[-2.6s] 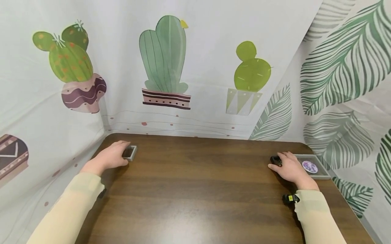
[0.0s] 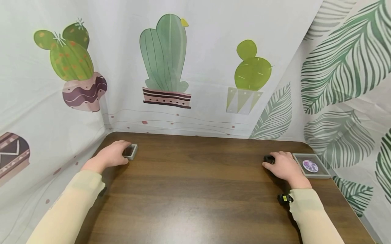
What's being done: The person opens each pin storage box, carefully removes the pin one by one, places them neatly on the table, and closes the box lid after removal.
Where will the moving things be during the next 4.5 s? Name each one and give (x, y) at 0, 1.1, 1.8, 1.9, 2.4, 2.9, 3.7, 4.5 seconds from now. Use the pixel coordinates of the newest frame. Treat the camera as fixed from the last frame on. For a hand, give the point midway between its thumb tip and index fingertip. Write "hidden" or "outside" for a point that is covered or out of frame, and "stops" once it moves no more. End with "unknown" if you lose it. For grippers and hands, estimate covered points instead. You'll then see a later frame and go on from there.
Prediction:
black pin display box: (275, 163) (232, 172) (211, 185) (209, 185) (201, 191) (200, 196) stops
left hand: (125, 150) (125, 151) (126, 151) (126, 151) (126, 151) (126, 151) (126, 151) (140, 148)
right hand: (262, 158) (221, 167) (201, 180) (199, 181) (191, 187) (189, 191) stops

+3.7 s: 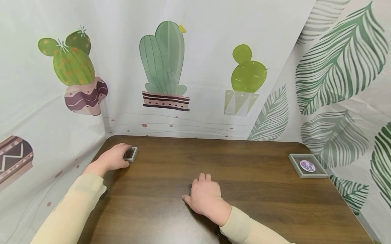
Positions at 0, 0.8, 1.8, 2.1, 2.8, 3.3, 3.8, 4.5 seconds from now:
left hand: (126, 153) (140, 150) (171, 170) (175, 176) (185, 187) (189, 195) stops
right hand: (187, 191) (187, 189) (195, 191) (197, 193) (201, 199) (200, 195) stops

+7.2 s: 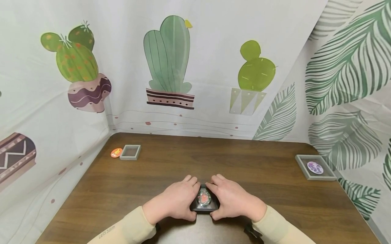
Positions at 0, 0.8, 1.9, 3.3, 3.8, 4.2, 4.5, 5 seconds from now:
left hand: (193, 199) (193, 199) (193, 199) (194, 199) (193, 198) (193, 196) (193, 194) (194, 191)
right hand: (205, 198) (205, 198) (205, 196) (206, 190) (207, 187) (208, 182) (208, 179) (209, 176)

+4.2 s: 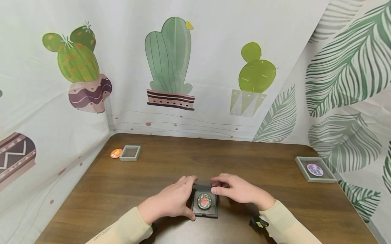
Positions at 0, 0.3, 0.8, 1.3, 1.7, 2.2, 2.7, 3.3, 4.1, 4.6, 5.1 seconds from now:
black pin display box: (205, 200) (205, 199) (205, 199) (205, 197) (205, 197) (205, 196) (204, 193) stops
left hand: (193, 197) (193, 195) (194, 192) (195, 193) (195, 193) (195, 193) (193, 189) stops

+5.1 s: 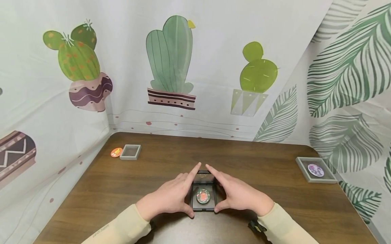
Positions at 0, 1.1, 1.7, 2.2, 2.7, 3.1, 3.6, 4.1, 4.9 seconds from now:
left hand: (193, 189) (191, 178) (192, 189) (196, 194) (197, 196) stops

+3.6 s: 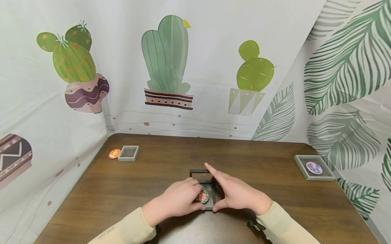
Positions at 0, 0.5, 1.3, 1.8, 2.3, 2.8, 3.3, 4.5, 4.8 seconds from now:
round green and red pin: (202, 196) (202, 196) (202, 196) (202, 196) (202, 196) (201, 196) (199, 193) (191, 188) (188, 184)
left hand: (198, 200) (198, 199) (198, 198) (198, 197) (198, 197) (197, 197) (193, 195) (186, 189) (182, 186)

